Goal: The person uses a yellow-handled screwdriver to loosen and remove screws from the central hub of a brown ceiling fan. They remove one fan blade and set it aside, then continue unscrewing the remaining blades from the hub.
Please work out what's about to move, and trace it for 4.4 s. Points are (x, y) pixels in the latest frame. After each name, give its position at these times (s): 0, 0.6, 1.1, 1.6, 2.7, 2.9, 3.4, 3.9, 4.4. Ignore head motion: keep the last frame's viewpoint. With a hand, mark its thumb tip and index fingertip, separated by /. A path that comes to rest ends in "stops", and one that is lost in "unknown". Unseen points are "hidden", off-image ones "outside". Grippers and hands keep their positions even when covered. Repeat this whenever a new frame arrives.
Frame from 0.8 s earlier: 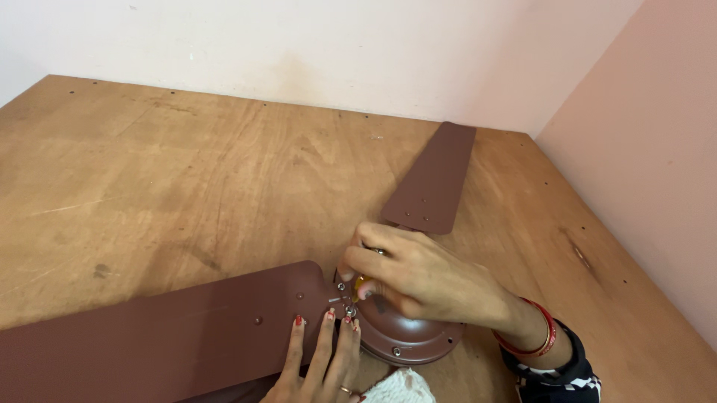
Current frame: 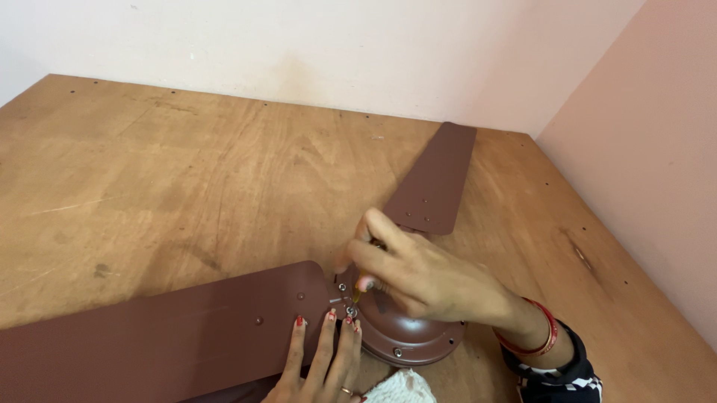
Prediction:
left hand: (369, 387)/(352, 325) (347, 361)/(349, 323) (347, 357)/(351, 323) (345, 357)/(350, 325) (349, 356)/(351, 324) (366, 376)/(351, 324) (361, 371)/(351, 323) (347, 355)/(350, 323) (357, 345)/(360, 310)
right hand: (357, 276)/(347, 267) (356, 285)/(352, 255) (365, 292)/(368, 263) (410, 263)/(358, 269) (370, 281)/(357, 277) (379, 282)/(369, 268) (387, 272)/(363, 269) (378, 275)/(368, 269) (375, 280)/(372, 274)

